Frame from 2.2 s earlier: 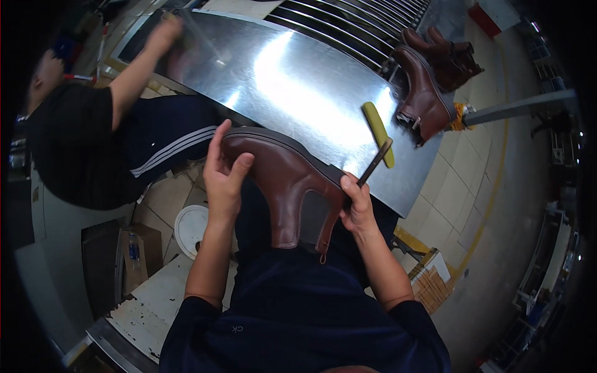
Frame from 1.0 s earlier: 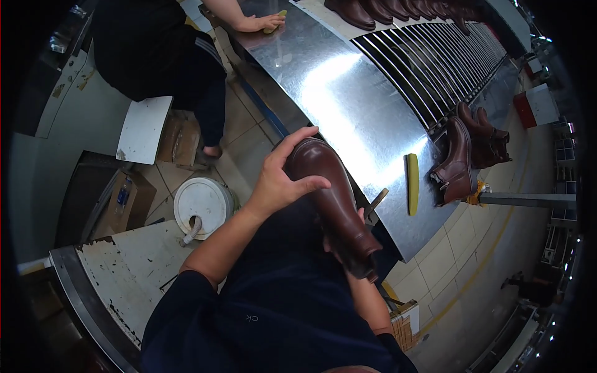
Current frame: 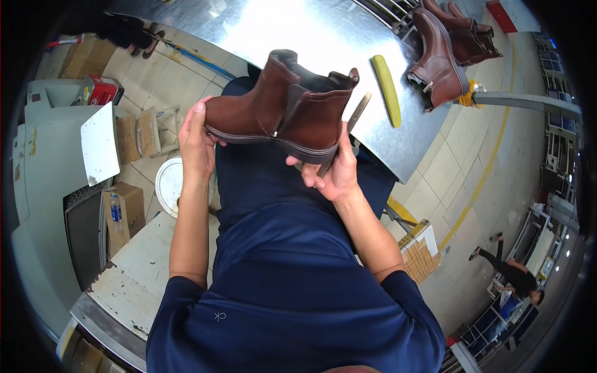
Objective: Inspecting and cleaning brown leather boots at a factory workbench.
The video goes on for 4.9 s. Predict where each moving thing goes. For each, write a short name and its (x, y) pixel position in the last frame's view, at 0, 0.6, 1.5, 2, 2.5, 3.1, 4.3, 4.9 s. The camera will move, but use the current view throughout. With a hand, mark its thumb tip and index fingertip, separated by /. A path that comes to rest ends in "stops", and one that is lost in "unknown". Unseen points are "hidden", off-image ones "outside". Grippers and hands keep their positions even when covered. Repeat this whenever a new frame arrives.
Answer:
brown leather ankle boot: (280, 110) (284, 106) (260, 145) (263, 160) (272, 154) (261, 110) hidden hidden
thin flat metal tool: (355, 116) (355, 114) (351, 116) (365, 123) (375, 117) (341, 60) hidden (350, 19)
left hand: (198, 105)/(214, 96) (203, 109)/(214, 105) (203, 117)/(204, 104) (200, 129)/(190, 100) (211, 130)/(197, 97) (259, 178)/(237, 127) (98, 338)/(88, 345) unknown
right hand: (350, 123)/(299, 127) (352, 119)/(300, 128) (334, 123)/(296, 121) (335, 128)/(309, 136) (343, 123)/(318, 118) (335, 70)/(303, 92) (328, 27)/(307, 30) (337, 23)/(308, 33)

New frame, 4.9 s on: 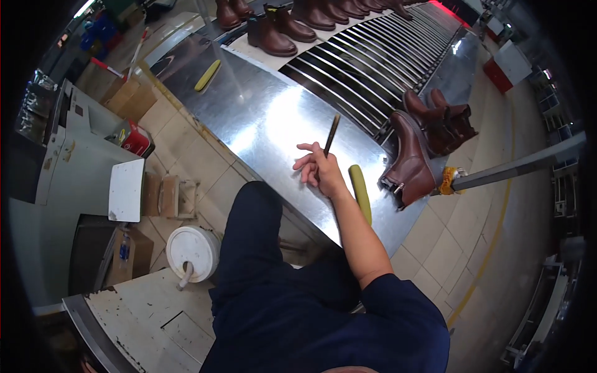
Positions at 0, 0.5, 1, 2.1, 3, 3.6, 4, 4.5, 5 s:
thin flat metal tool: (331, 136) (337, 149) (349, 147) hidden (278, 155) (369, 201) (426, 199) (424, 195) (441, 186)
brown boot with teal last: (271, 39) (271, 39) (271, 39) (291, 42) (283, 140) (283, 160) (284, 160) (280, 152) (285, 148)
right hand: (318, 142)/(298, 149) (317, 151)/(309, 149) (328, 150)/(323, 146) (275, 30)/(288, 25) (279, 158)/(299, 136) (361, 203)/(366, 198) (411, 193)/(414, 198) (408, 185)/(407, 193) (433, 183)/(431, 188)

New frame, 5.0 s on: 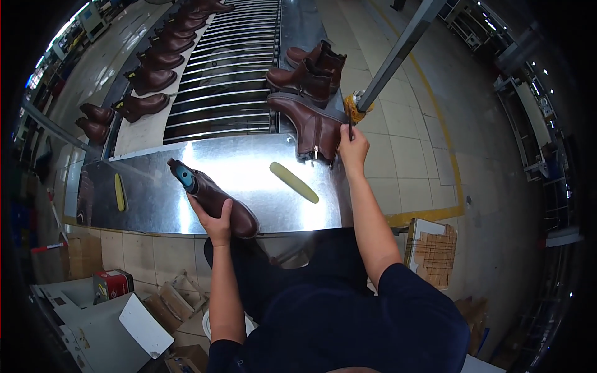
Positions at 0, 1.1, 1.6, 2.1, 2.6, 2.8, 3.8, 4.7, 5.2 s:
thin flat metal tool: (351, 123) (356, 117) (359, 114) (353, 80) (343, 36) (365, 50) (336, 203) (327, 210) (320, 214)
brown leather ankle boot: (301, 82) (301, 82) (301, 82) (302, 80) (308, 66) (282, 66) (283, 255) (268, 259) (259, 259)
left hand: (230, 201)/(190, 190) (229, 205)/(190, 193) (232, 203)/(192, 190) (234, 204)/(191, 190) (236, 200)/(191, 187) (236, 199)/(191, 188) (227, 277)/(234, 253) (213, 265)/(224, 247) (210, 263)/(231, 246)
right hand: (342, 126)/(345, 130) (344, 120)/(349, 119) (347, 119)/(354, 120) (318, 84)/(325, 78) (322, 51)/(328, 52) (336, 68)/(341, 69) (320, 222)/(307, 203) (307, 228)/(297, 213) (300, 237)/(291, 219)

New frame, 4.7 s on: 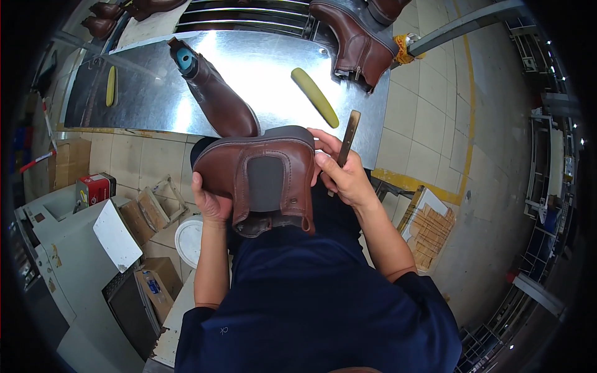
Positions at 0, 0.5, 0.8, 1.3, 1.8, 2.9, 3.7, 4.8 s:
thin flat metal tool: (348, 140) (339, 142) (340, 141) (344, 142) (351, 137) (345, 146) (350, 144) (342, 165)
brown leather ankle boot: (259, 179) (249, 177) (253, 176) (270, 192) (275, 190) (258, 194) (255, 201) (283, 231)
left hand: (194, 174)/(212, 155) (191, 172)/(221, 155) (202, 187)/(226, 172) (224, 202)/(233, 184) (225, 200)/(223, 183) (212, 194)/(209, 179) (203, 190)/(206, 181) (295, 221)/(289, 188)
right hand: (320, 153)/(310, 132) (307, 161)/(301, 138) (309, 160)/(302, 138) (314, 159)/(306, 138) (334, 149)/(320, 139) (326, 158)/(317, 146) (326, 164)/(317, 147) (315, 186)/(304, 179)

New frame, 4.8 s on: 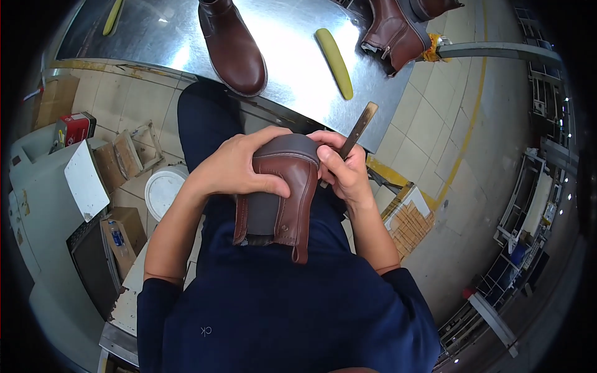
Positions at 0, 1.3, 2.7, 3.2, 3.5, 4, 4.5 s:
thin flat metal tool: (355, 133) (382, 178) hidden (355, 73) stops
brown leather ankle boot: (277, 194) (273, 187) (261, 152) (265, 152) (266, 154) (265, 152) (252, 135)
yellow-green brush: (334, 62) (334, 62) (337, 62) (326, 71) (334, 73) (331, 79) (337, 51)
left hand: (290, 184)/(287, 146) (289, 176)/(286, 147) (271, 125)/(269, 122) (276, 131)/(269, 122) (276, 133)/(267, 123) (278, 130)/(271, 121) (256, 98)/(274, 110)
right hand: (320, 149)/(306, 139) (351, 174)/(348, 161) (316, 51)/(326, 38) (320, 53)/(312, 50) (319, 62)/(317, 57) (295, 78)/(292, 74) (317, 34)/(308, 36)

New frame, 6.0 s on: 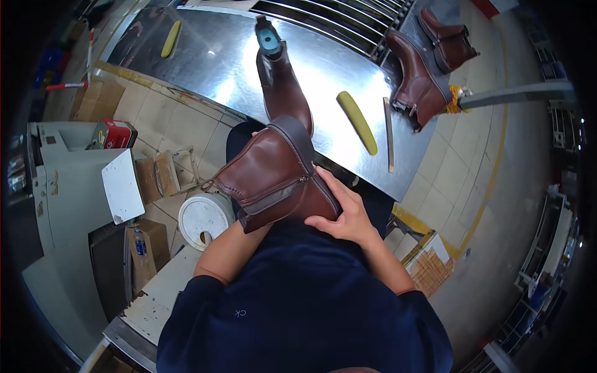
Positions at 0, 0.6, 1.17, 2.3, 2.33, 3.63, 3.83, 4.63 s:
brown boot with teal last: (282, 79) (282, 79) (282, 79) (271, 67) (275, 68) (292, 68) stops
brown leather ankle boot: (277, 175) (270, 169) (295, 147) (437, 169) (446, 181) (450, 164) (403, 126) (387, 71)
right hand: (306, 223)/(319, 166) (304, 213)/(317, 160) (333, 192)/(347, 150) (428, 221)/(430, 200) (436, 228)/(440, 211) (445, 213)/(445, 193) (419, 174)/(443, 159) (411, 115)/(434, 110)

